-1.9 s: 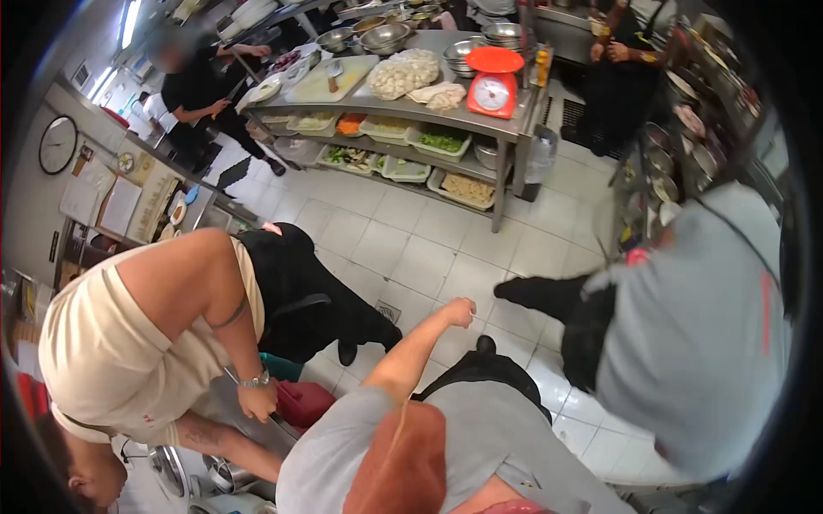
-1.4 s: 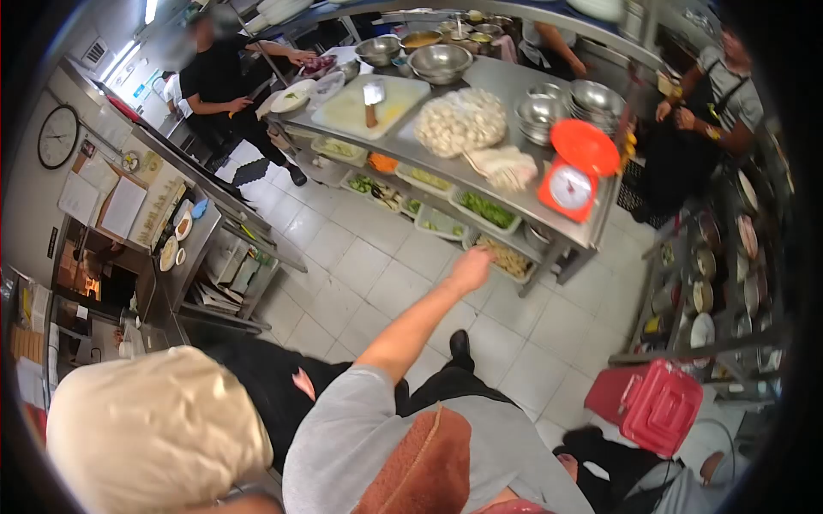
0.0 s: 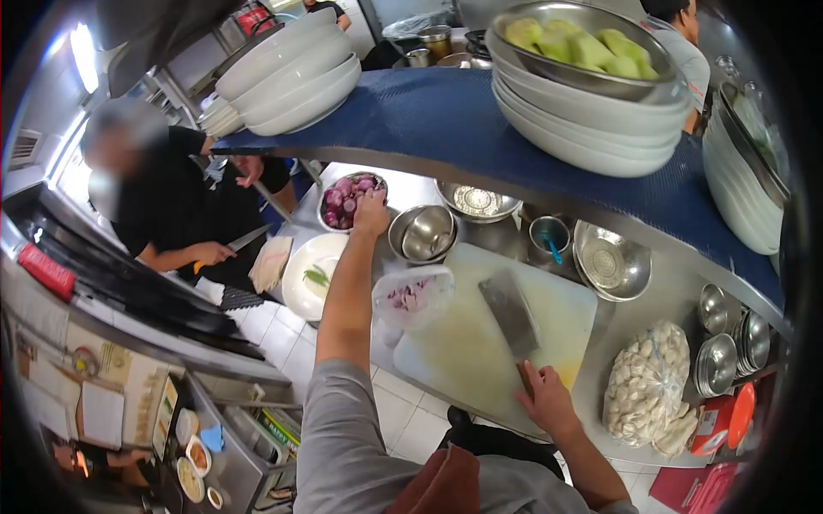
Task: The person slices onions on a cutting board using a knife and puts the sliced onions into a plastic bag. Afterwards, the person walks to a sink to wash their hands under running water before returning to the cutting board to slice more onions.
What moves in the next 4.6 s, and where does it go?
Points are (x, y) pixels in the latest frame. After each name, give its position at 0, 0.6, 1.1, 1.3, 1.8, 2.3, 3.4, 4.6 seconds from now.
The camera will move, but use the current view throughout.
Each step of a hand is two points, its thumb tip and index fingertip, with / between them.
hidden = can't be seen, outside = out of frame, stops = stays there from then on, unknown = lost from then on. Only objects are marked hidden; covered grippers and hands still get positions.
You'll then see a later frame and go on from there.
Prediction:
cleaver with wooden handle: (512, 321) (522, 325) (542, 340) (535, 341) (516, 365) (501, 349) (516, 359) (521, 345)
small peeled red onion: hidden (380, 189) (504, 359) (505, 360) (506, 361) (507, 358) (510, 369) (503, 367)
left hand: (382, 208)/(384, 194) (384, 199)/(381, 182) (504, 374)/(506, 350) (498, 371)/(498, 353) (500, 369)/(504, 360) (499, 369)/(505, 360) (506, 371)/(511, 365) (507, 367)/(510, 360)
right hand: (522, 396)/(531, 364) (527, 379)/(537, 350) (558, 382)/(564, 375) (556, 388)/(560, 378) (549, 414)/(552, 401) (530, 397)/(532, 387) (545, 411)/(546, 400) (543, 381)/(547, 371)

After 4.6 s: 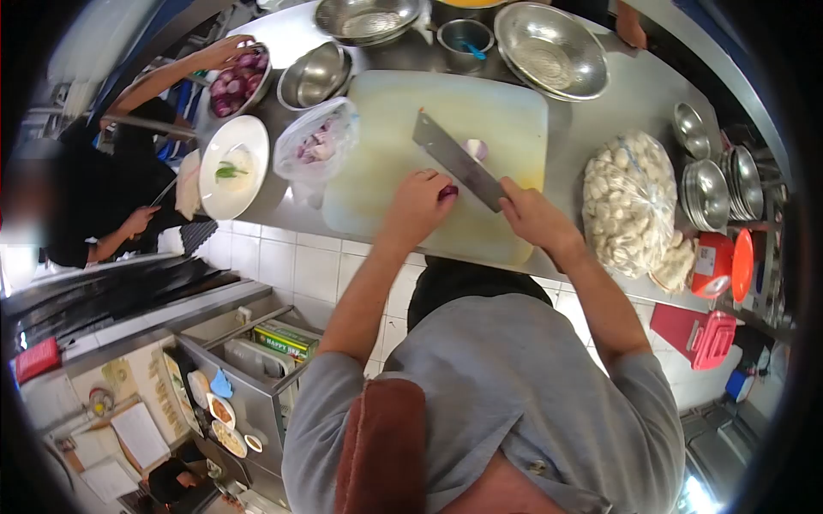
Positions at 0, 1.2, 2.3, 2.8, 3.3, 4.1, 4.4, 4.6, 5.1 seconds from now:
cleaver with wooden handle: (460, 162) (439, 171) (435, 161) (459, 190) (468, 171) (462, 181) (450, 173) stops
small peeled red onion: (446, 193) (446, 187) (454, 191) (482, 146) (441, 191) (453, 192) stops
left hand: (451, 192)/(452, 182) (438, 196)/(451, 194) (433, 192)/(443, 188) (476, 151)/(483, 143) (441, 201)/(442, 184) (446, 197)/(452, 187) stops
right hand: (501, 202)/(502, 188) (489, 228)/(487, 214) (483, 207)/(481, 188) (494, 221)/(492, 207) (508, 213)/(508, 197) (518, 235)/(518, 222) (508, 228)/(503, 212) (502, 223)/(498, 211) (494, 219)/(493, 203)

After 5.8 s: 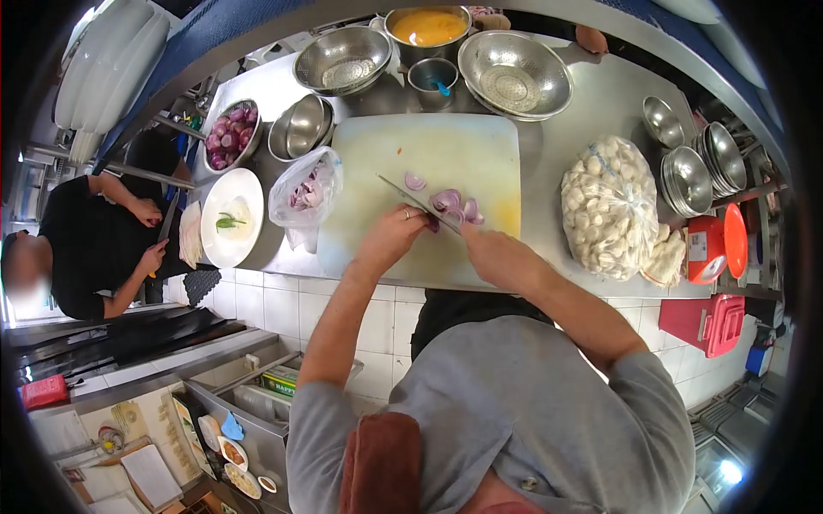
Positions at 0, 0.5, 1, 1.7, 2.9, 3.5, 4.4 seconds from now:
cleaver with wooden handle: (420, 204) (418, 204) (416, 207) (412, 204) (417, 205) (400, 184) (421, 221)
small peeled red onion: (432, 221) (432, 222) (430, 222) (430, 222) (426, 224) (427, 219) (447, 197)
left hand: (424, 229)/(429, 224) (423, 228)/(427, 222) (419, 226)/(423, 223) (418, 227)/(422, 224) (416, 230)/(422, 224) (416, 228)/(422, 223) (278, 184)/(278, 179)
right hand: (477, 251)/(475, 240) (473, 250)/(470, 237) (465, 249)/(467, 238) (467, 247)/(468, 233) (468, 240)/(464, 219) (447, 217)/(447, 205) (481, 253)/(474, 237)

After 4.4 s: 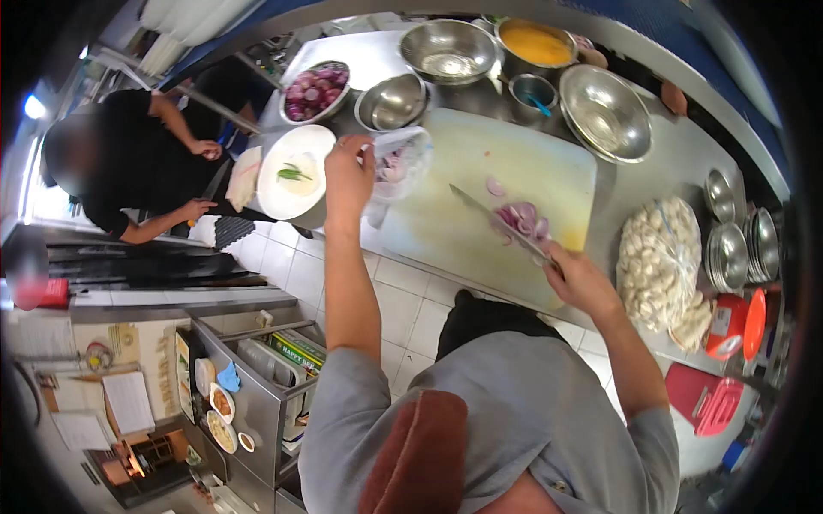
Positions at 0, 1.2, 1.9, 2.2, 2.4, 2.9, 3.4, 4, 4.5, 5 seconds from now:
cleaver with wooden handle: (502, 225) (530, 209) (496, 228) (486, 221) (483, 208) (500, 211) (493, 214) (489, 212) (491, 216) (483, 211)
larger dark red onion: hidden (470, 217) (489, 229) (488, 227) (491, 237) stops
left hand: (371, 148)/(372, 143) (463, 226)/(473, 195) (482, 241)/(485, 230) (481, 241)/(483, 229) (489, 247)/(493, 233) stops
right hand: (549, 271)/(546, 253) (556, 260)/(560, 247) (546, 283)/(546, 271) (533, 280)/(533, 265) (521, 255)/(523, 243) (537, 271)/(536, 257) (533, 272)/(533, 262) (527, 271)/(530, 264) (536, 270)/(538, 261) (524, 264)/(527, 256)

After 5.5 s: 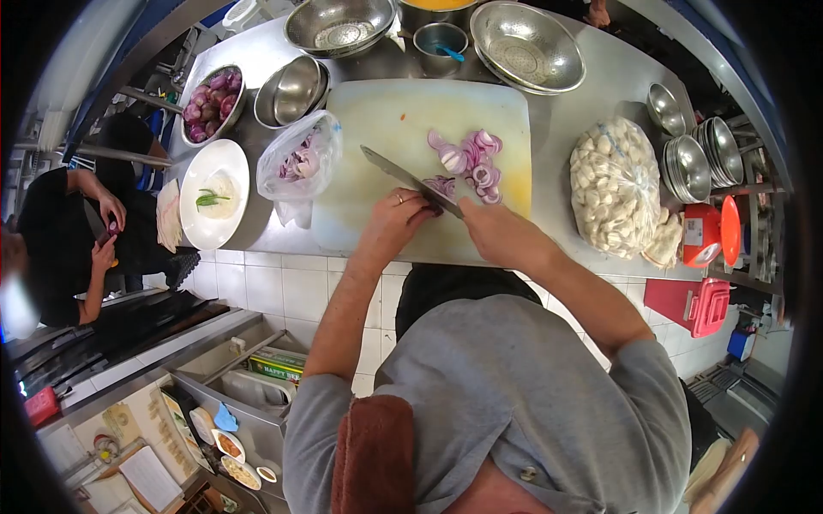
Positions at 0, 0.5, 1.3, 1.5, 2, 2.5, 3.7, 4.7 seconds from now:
cleaver with wooden handle: (413, 182) (427, 172) (430, 188) (418, 177) (417, 180) (415, 182) (436, 202) (429, 182)
larger dark red onion: (433, 206) (433, 209) (437, 200) (437, 199) (434, 199) (433, 199) (460, 162) (418, 203)
left hand: (431, 213)/(430, 204) (432, 210)/(431, 202) (426, 207)/(431, 202) (424, 207)/(429, 202) (421, 202)/(426, 200) (418, 204)/(425, 202) (455, 167)/(461, 149) (417, 214)/(415, 197)
right hand: (472, 225)/(474, 215) (475, 204)/(474, 195) (486, 242)/(483, 229) (476, 236)/(470, 218) (475, 234)/(471, 218) (473, 233)/(466, 216) (474, 229)/(471, 216) (480, 230)/(479, 219)

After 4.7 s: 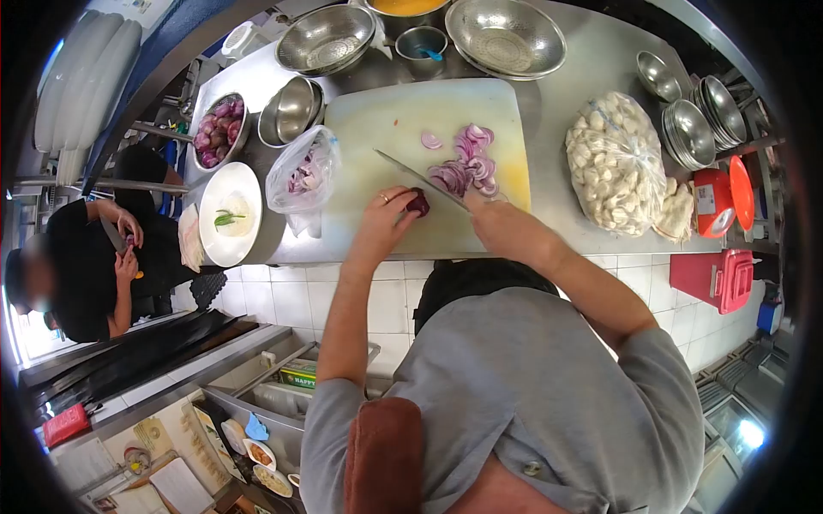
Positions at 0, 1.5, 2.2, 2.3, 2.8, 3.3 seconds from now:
cleaver with wooden handle: (423, 180) (406, 171) (421, 173) (419, 174) (412, 178) (409, 179)

